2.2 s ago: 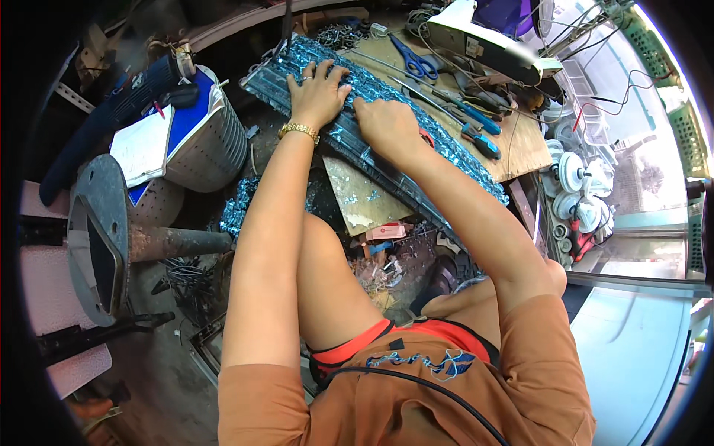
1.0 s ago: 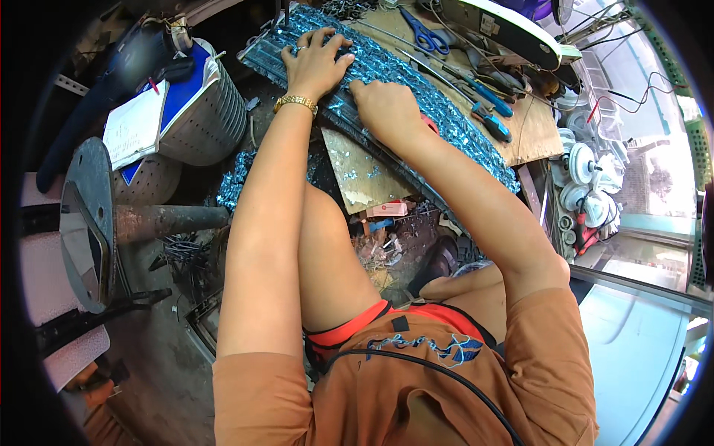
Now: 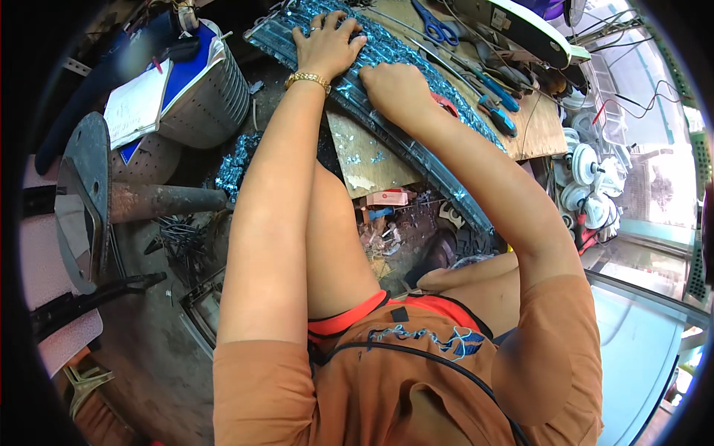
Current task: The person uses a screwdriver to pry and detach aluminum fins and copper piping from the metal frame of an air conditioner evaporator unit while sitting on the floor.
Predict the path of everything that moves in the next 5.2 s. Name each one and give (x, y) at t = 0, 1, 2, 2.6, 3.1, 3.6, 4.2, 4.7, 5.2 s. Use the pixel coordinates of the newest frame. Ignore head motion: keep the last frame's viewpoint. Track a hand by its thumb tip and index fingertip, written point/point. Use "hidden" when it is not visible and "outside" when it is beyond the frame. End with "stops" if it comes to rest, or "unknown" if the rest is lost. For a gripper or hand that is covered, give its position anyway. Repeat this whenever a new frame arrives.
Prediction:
blue finned evaporator coil: (385, 87) (397, 90) (394, 101) (395, 104) (395, 104) (395, 103) (396, 104) (394, 113) (388, 117)
red-handled knife: (443, 105) (479, 137) (509, 184) (522, 205) (534, 225) (541, 242) (536, 241) (528, 129) (514, 108)
left hand: (365, 40)/(358, 27) (365, 41)/(350, 26) (357, 39)/(352, 27) (354, 36)/(347, 23) (350, 33)/(343, 19) (347, 33)/(335, 13) (353, 35)/(340, 17) (345, 44)/(338, 33) (330, 60)/(327, 43)
right hand: (374, 85)/(375, 84) (403, 110)/(408, 109) (445, 150)/(445, 149) (464, 173)/(464, 170) (482, 194)/(482, 190) (493, 215)/(495, 209) (517, 239)/(517, 233) (525, 134)/(523, 125) (489, 103)/(497, 87)

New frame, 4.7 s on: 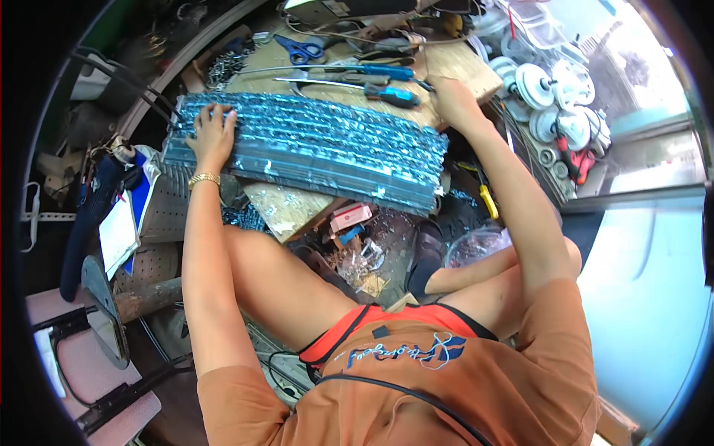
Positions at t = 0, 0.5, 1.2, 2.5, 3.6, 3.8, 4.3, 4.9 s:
blue finned evaporator coil: (307, 145) (302, 152) (313, 147) (318, 151) hidden hidden (325, 151) (324, 151)
red-handled knife: (430, 87) (401, 78) stops
long screwdriver with blue and black handle: (392, 96) (377, 92) (504, 159) (491, 236) (518, 259) (517, 258) (519, 247) (525, 257)
left hand: (233, 115)/(226, 108) (229, 136)/(221, 123) (336, 128)/(334, 104) (335, 133)/(336, 106) unknown
right hand: (434, 93)/(430, 86) (381, 86)/(380, 67) (499, 172)/(491, 143) (495, 243)/(483, 228) (521, 262)/(508, 246) (520, 261)/(507, 246) (521, 256)/(507, 234) (528, 261)/(516, 244)

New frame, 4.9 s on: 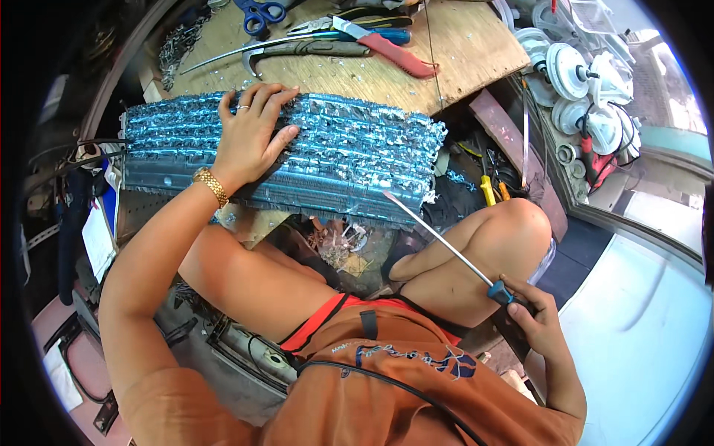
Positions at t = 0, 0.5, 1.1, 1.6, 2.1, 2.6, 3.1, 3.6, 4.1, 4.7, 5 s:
blue finned evaporator coil: (281, 153) (283, 157) (281, 149) (284, 153) (273, 141) (274, 144) (273, 142) stops
red-handled knife: (388, 49) (388, 49) (388, 49) (388, 49) (388, 49) (388, 49) (388, 49) (377, 46) (402, 177) (394, 174) (397, 173)
long screwdriver with blue and black handle: (508, 298) (485, 304) (503, 289) (486, 298) (483, 276) (501, 284) (391, 97) (331, 70) stops
left hand: (291, 128)/(294, 90) (294, 133)/(296, 95) (291, 124)/(294, 86) (295, 127)/(295, 90) (289, 115)/(292, 80) (293, 115)/(296, 81) stops
right hand: (508, 307)/(502, 281) (482, 308)/(478, 286) (504, 302)/(499, 281) (485, 307)/(485, 285) (476, 292)/(478, 264) (497, 297)/(496, 271) (381, 110)/(385, 90) (381, 54)/(384, 30) (416, 192)/(415, 176) (412, 193)/(409, 182) (423, 193)/(415, 183)

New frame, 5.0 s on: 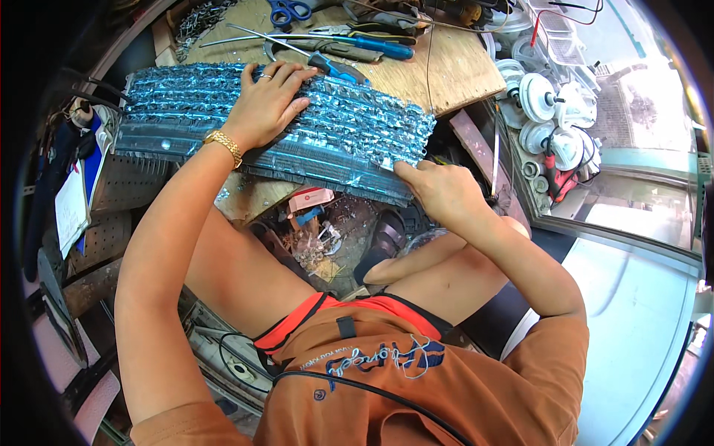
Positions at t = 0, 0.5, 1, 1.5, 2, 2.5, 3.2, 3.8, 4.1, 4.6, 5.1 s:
blue finned evaporator coil: (274, 123) (275, 121) (273, 123) (277, 122) (277, 123) (281, 126) (262, 140) (277, 134) (277, 137) (281, 140) (284, 138)
red-handled knife: (390, 165) (410, 171) (386, 161) (439, 170) (392, 164) (511, 231) (399, 77) stops
long screwdriver with blue and black handle: (338, 70) (338, 70) (338, 70) (338, 70) (338, 70) (338, 70) (324, 67) (511, 248) (513, 286) (492, 290) (500, 296)
left hand: (306, 99)/(313, 70) (308, 98)/(318, 67) (306, 98)/(315, 68) (307, 98)/(316, 69) (304, 98)/(315, 68) (306, 100)/(316, 71) (296, 120)/(302, 90) (348, 130)/(353, 93) stops
right hand: (413, 184)/(406, 175) (419, 182)/(415, 170) (406, 181)/(389, 165) (440, 181)/(434, 170) (414, 182)/(404, 170) (487, 212)/(486, 206) (331, 71)/(335, 50) (507, 255)/(498, 223) (510, 296)/(500, 269) (490, 301)/(480, 275) (495, 303)/(490, 271)

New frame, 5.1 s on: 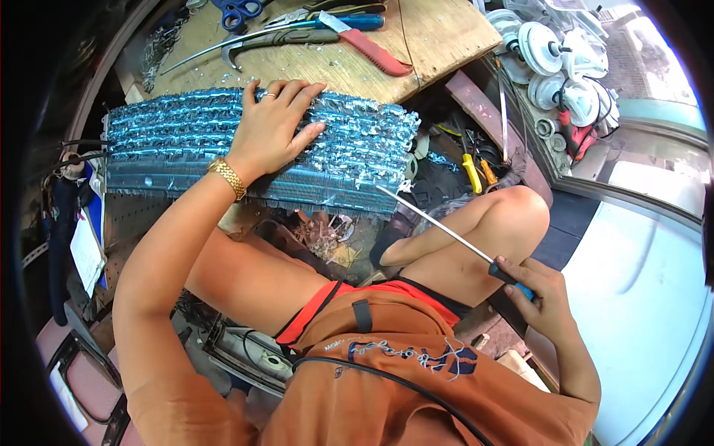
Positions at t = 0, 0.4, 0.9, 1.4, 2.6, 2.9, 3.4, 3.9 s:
long screwdriver with blue and black handle: (513, 283) (498, 276) (516, 293) (497, 277) (503, 277) (514, 289) (495, 286) (519, 297)
right hand: (508, 291)/(498, 259) (494, 292)/(481, 268) (504, 299)/(503, 268) (493, 293)/(485, 269) (498, 288)/(489, 262) (502, 300)/(499, 270) (487, 300)/(480, 278) (507, 305)/(508, 275)

